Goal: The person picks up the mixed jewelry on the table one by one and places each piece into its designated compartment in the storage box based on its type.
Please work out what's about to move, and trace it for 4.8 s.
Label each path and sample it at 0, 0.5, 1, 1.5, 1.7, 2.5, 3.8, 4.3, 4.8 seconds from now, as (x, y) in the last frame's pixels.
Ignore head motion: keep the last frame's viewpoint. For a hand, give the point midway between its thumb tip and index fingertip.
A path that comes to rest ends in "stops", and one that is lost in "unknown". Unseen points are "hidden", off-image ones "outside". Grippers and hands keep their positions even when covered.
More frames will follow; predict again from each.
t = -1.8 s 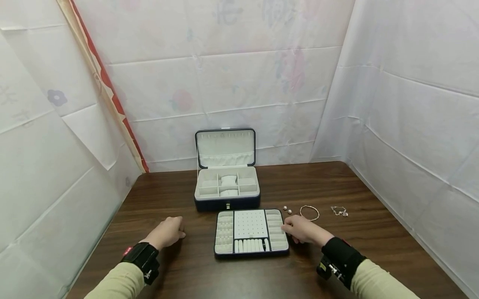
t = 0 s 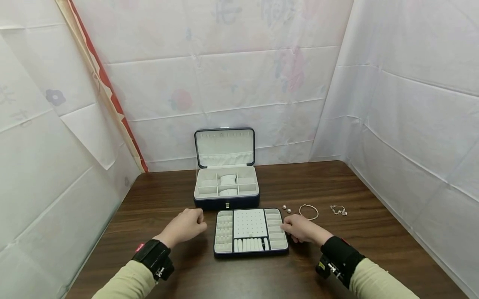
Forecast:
left hand: (194, 227) (204, 228) (211, 230) (217, 233) (220, 235) (230, 236) (240, 240) (243, 241) (245, 242)

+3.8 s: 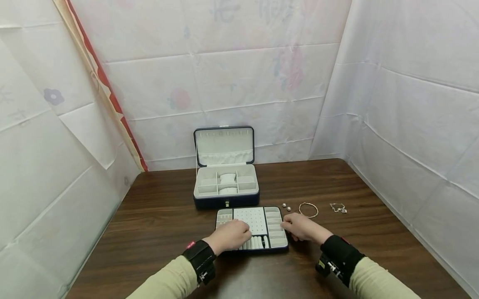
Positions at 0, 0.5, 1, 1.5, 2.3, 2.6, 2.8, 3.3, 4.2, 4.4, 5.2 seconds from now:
left hand: (240, 238) (243, 239) (245, 240) (247, 242) (251, 246) (251, 248) (252, 248) (249, 249) (254, 244) stops

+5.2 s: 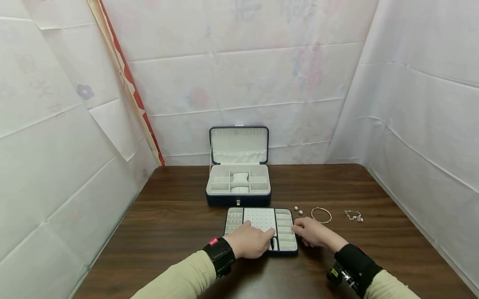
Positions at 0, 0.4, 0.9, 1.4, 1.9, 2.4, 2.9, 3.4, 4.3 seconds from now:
left hand: (263, 243) (263, 244) (264, 245) (263, 245) (263, 246) (263, 246) (263, 247) (261, 247) (254, 236)

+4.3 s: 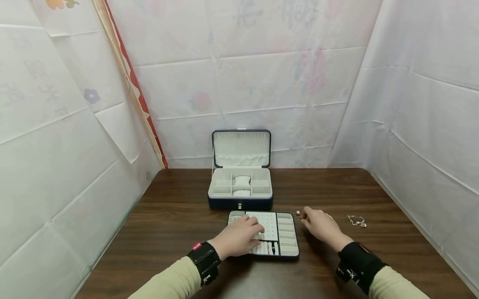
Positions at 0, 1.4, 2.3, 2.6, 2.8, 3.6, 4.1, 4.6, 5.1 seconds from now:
left hand: (255, 240) (244, 242) stops
right hand: (296, 222) (297, 217) (289, 215) (285, 216) (284, 217) (275, 218) (272, 217) (268, 217) (267, 216)

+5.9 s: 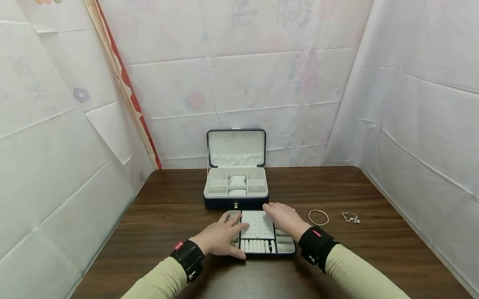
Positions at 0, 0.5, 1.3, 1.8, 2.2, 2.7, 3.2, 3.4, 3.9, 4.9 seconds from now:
right hand: (263, 215) (262, 216) (259, 214) (270, 211) (283, 209) (306, 206) (304, 208) (295, 208) (283, 210) (281, 206)

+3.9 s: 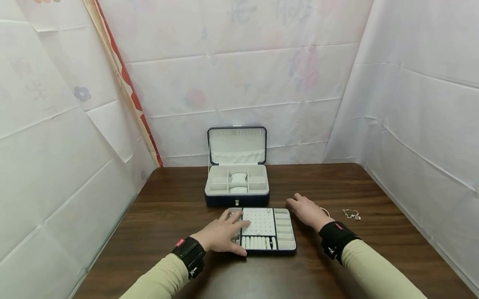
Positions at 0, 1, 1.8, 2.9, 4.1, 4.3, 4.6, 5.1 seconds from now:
pearl stud earring: hidden hidden (272, 207) hidden hidden hidden hidden (268, 217)
right hand: (283, 207) (282, 204) (264, 208) (262, 216) (261, 219) stops

